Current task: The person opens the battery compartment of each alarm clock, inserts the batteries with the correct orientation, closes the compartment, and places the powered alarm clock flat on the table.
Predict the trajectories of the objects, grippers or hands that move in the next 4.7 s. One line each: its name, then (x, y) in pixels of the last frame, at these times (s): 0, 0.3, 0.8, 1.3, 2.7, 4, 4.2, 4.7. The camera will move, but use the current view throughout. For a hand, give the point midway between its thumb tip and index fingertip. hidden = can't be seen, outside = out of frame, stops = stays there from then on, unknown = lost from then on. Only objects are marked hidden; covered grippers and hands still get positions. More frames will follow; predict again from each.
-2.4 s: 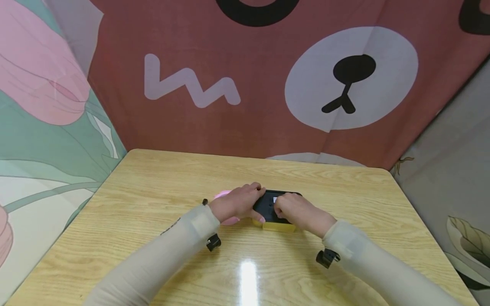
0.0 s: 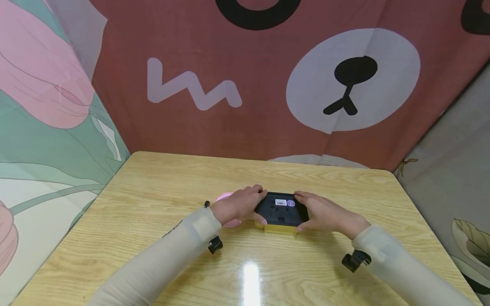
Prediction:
left hand: (271, 208) (271, 207) (272, 208) (273, 208) (263, 202) (243, 214) stops
right hand: (296, 212) (297, 212) (298, 212) (299, 214) (289, 211) (272, 215) stops

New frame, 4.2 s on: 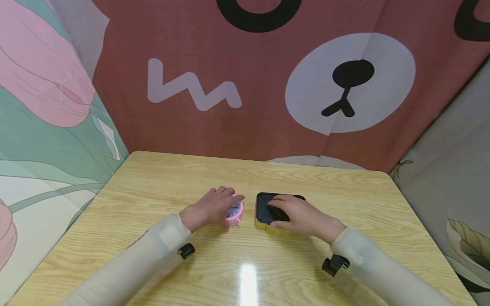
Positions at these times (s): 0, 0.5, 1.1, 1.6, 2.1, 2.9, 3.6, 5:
left hand: (241, 212) (239, 210) (238, 207) (234, 207) (232, 210) (233, 210) (239, 209) (232, 210)

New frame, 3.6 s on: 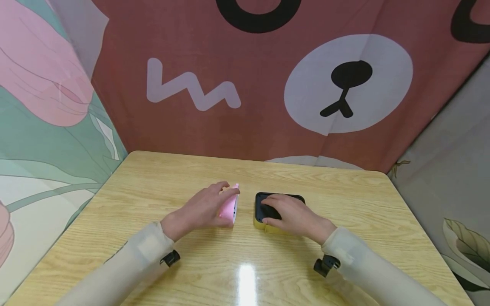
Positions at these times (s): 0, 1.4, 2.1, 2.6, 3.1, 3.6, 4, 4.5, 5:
right hand: (263, 213) (261, 212) (261, 214) (257, 214) (253, 213) (244, 216) (242, 215) (243, 210) (243, 210)

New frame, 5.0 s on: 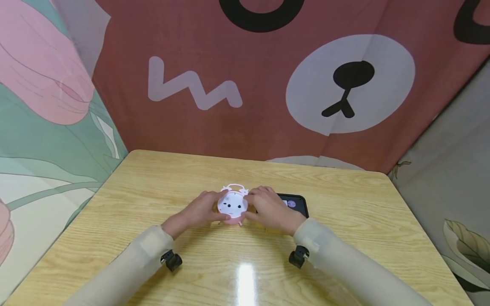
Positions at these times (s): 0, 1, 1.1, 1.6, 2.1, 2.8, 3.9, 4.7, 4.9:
right hand: (244, 209) (234, 212) (234, 212) (236, 213) (236, 212) (230, 215) (233, 213) stops

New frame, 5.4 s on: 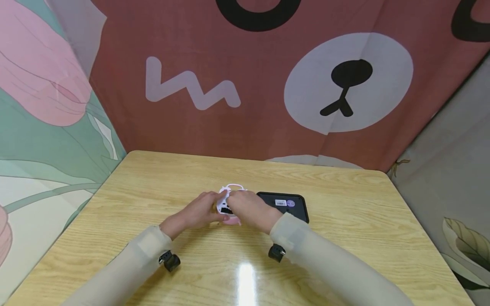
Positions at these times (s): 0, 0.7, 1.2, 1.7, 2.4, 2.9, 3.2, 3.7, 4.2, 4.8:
small white battery cover: (227, 206) hidden hidden hidden hidden hidden hidden (241, 241) (242, 244) (247, 244)
right hand: (235, 211) (241, 211) (247, 208) (251, 212) (252, 218) (253, 226) (254, 231) (253, 239) (251, 243) (243, 233)

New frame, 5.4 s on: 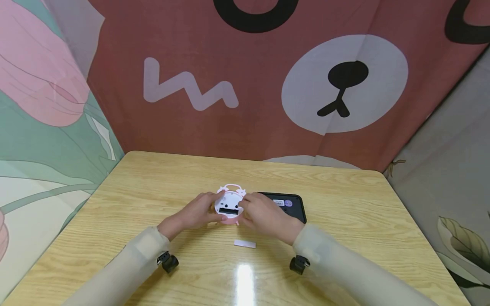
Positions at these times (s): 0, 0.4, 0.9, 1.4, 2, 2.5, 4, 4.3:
left hand: (227, 204) (227, 204) (227, 204) (227, 205) (225, 201) (210, 190) (205, 210) (205, 208)

